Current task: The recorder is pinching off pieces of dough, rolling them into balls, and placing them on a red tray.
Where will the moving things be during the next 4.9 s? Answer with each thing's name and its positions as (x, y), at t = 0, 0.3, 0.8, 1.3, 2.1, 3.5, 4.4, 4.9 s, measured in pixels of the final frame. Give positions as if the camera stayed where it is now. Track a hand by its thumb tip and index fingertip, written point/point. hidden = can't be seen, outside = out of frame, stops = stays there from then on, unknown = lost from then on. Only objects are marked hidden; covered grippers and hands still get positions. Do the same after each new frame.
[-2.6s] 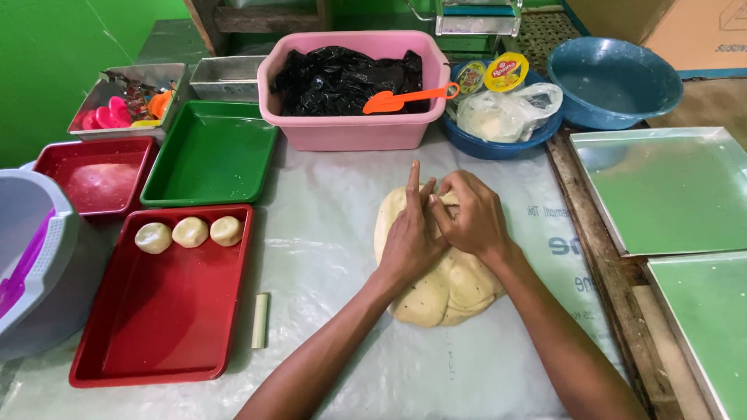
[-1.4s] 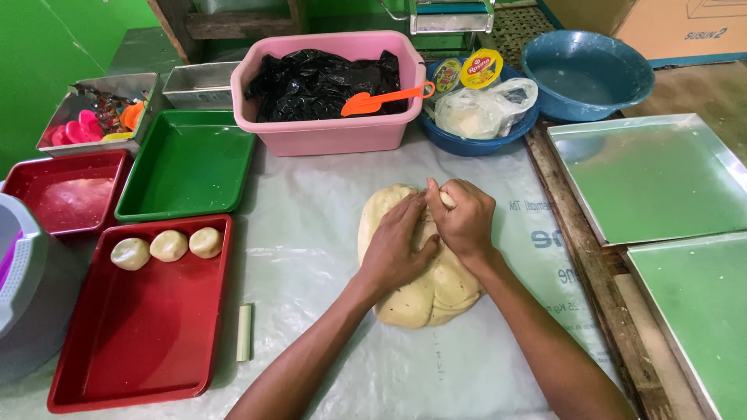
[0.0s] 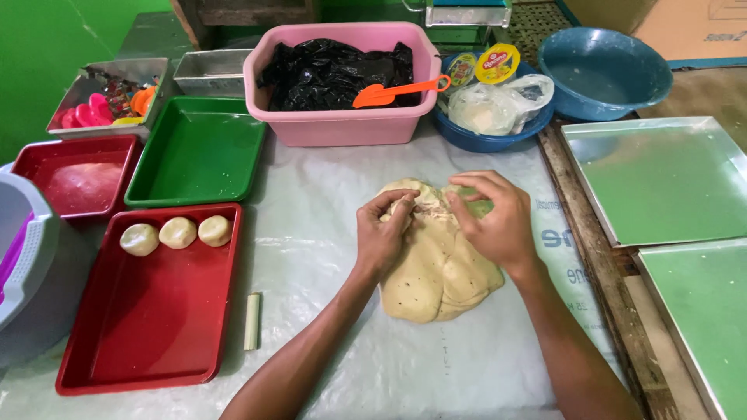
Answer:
small piece of pale dough: (393, 212) (398, 216) (400, 216) (406, 221) (398, 212) (404, 224) (393, 217) (392, 217)
left hand: (414, 201)/(419, 196) (422, 201)/(421, 208) (424, 205)/(422, 212) (409, 192)/(425, 207) (414, 207)/(422, 194) (414, 193)/(419, 213) (416, 198)/(418, 220) (406, 190)/(404, 234)
right hand: (448, 194)/(450, 181) (434, 226)/(446, 204) (458, 213)/(452, 208) (465, 208)/(460, 193) (454, 205)/(455, 188) (425, 220)/(417, 196) (429, 211)/(426, 201) (425, 214)/(418, 209)

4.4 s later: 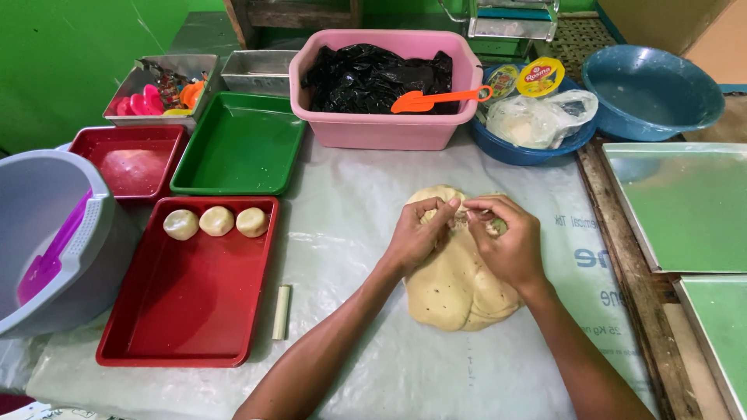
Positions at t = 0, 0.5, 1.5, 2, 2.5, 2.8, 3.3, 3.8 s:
small piece of pale dough: (430, 218) (428, 218) (441, 229) (451, 234) (432, 215) stops
left hand: (454, 201)/(454, 224) (445, 192)/(439, 237) (434, 194)/(456, 200) (452, 200)/(461, 222) (460, 228)/(455, 213) (450, 218)/(458, 207) (447, 217)/(452, 227) (451, 207)/(445, 230)
right hand: (466, 215)/(464, 205) (463, 217)/(457, 213) (429, 243)/(433, 204) (436, 240)/(441, 226) (464, 218)/(463, 201) (466, 217)/(465, 203) (462, 216)/(461, 197) (467, 209)/(467, 205)

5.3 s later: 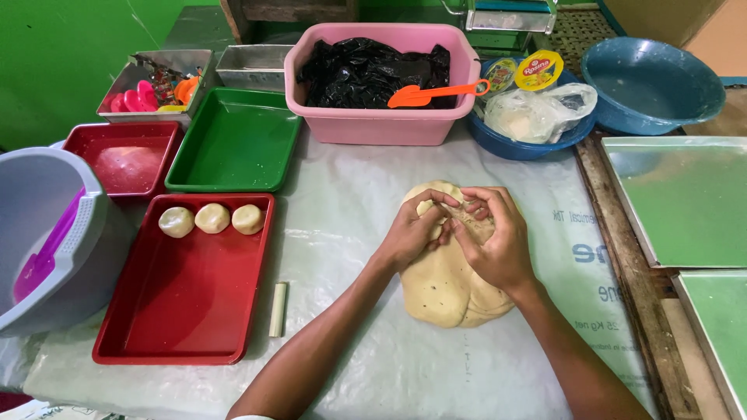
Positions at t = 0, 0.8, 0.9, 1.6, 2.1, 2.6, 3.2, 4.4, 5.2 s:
small piece of pale dough: (427, 213) (427, 230) (427, 228) (432, 218) (432, 221) (428, 226) (416, 212) (417, 226) (392, 232)
left hand: (443, 213)/(453, 204) (432, 183)/(435, 228) (438, 187)/(430, 232) (441, 214)/(455, 196) (443, 212)/(454, 202) (452, 206)/(457, 211) (436, 186)/(432, 222) (369, 188)/(429, 184) (375, 200)/(404, 178)
right hand: (454, 220)/(463, 192) (447, 234)/(448, 204) (460, 221)/(462, 194) (475, 218)/(469, 205) (482, 216)/(477, 211) (439, 230)/(445, 208) (457, 218)/(451, 208) (398, 211)/(397, 205) (385, 253)/(386, 206)

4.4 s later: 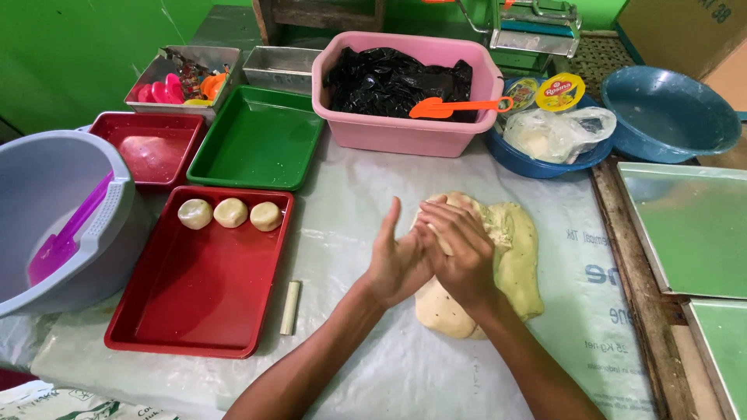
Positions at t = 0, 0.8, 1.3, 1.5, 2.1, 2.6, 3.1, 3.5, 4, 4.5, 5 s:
small piece of pale dough: (438, 238) (411, 243) (410, 235) (403, 231) (438, 242) (446, 231) (446, 236) (447, 246) (455, 243) (446, 246) (454, 245)
left hand: (392, 197)/(452, 197) (397, 210)/(425, 189) (431, 207)/(431, 235) (432, 210)/(417, 243) (435, 223)/(445, 207) (460, 242)/(443, 204) (454, 239)/(458, 230) (449, 238)/(455, 244) (440, 220)/(453, 236) (446, 229)/(451, 242) (457, 247)/(449, 224)
right hand: (420, 222)/(420, 216) (405, 263)/(406, 217) (486, 197)/(486, 181) (471, 216)/(480, 202) (418, 260)/(421, 202) (437, 233)/(433, 212) (424, 247)/(429, 214) (423, 251)/(435, 230) (428, 243)/(443, 233) (418, 270)/(422, 219) (424, 255)/(437, 235)

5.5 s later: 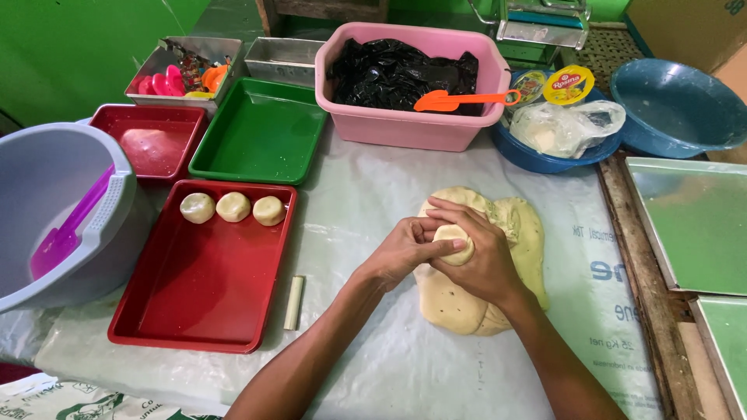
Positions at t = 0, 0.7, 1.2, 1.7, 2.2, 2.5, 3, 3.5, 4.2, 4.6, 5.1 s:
small piece of pale dough: (452, 244) (459, 239) (455, 240) (471, 235) (427, 230) (406, 220) (410, 225) (468, 230) (444, 265) (464, 259) (424, 254)
left hand: (458, 245)/(461, 234) (460, 246)/(448, 215) (455, 245)/(456, 231) (418, 193)/(438, 197) (456, 224)/(452, 208) (434, 204)/(439, 206) (439, 200)/(425, 242) (404, 203)/(452, 205) (449, 297)/(448, 191) (482, 296)/(454, 181) (419, 225)/(403, 156)
right hand: (425, 251)/(428, 217) (435, 241)/(451, 227) (441, 233)/(430, 216) (451, 218)/(454, 225) (420, 251)/(429, 192) (431, 268)/(473, 169) (432, 241)/(439, 199) (453, 224)/(455, 196) (422, 261)/(438, 209) (495, 248)/(472, 177) (431, 258)/(422, 215)

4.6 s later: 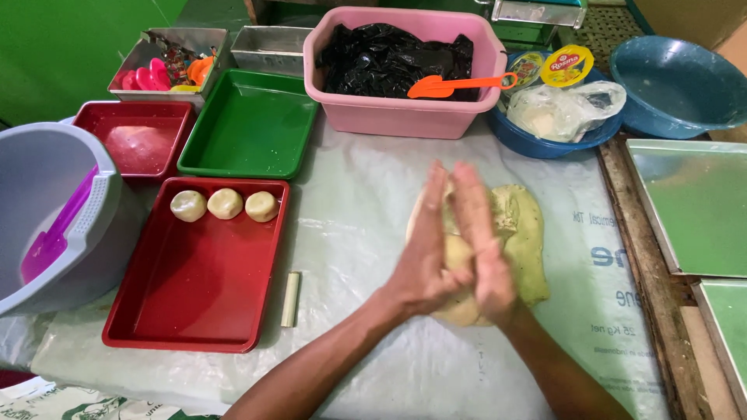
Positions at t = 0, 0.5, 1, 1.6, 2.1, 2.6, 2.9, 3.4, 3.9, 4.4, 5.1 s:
small piece of pale dough: (456, 250) (416, 245) (433, 234) (454, 220) (403, 224) (456, 226) (398, 235) (423, 232) (451, 229) (394, 232) (404, 235)
left hand: (475, 287)/(445, 168) (408, 216)/(391, 145) (486, 334)/(474, 197) (470, 259)/(436, 171) (375, 194)/(373, 140) (466, 226)/(453, 186) (369, 178)/(363, 137) (488, 310)/(473, 179) (464, 261)/(427, 158) (355, 187)/(331, 137) (360, 181)/(351, 137)
right hand: (487, 237)/(463, 163) (423, 250)/(414, 205) (471, 217)/(435, 185) (491, 171)/(449, 124) (424, 238)/(401, 174) (492, 197)/(470, 139) (406, 248)/(398, 200) (489, 192)/(449, 216) (517, 203)/(461, 150) (413, 239)/(400, 196) (424, 240)/(406, 193)

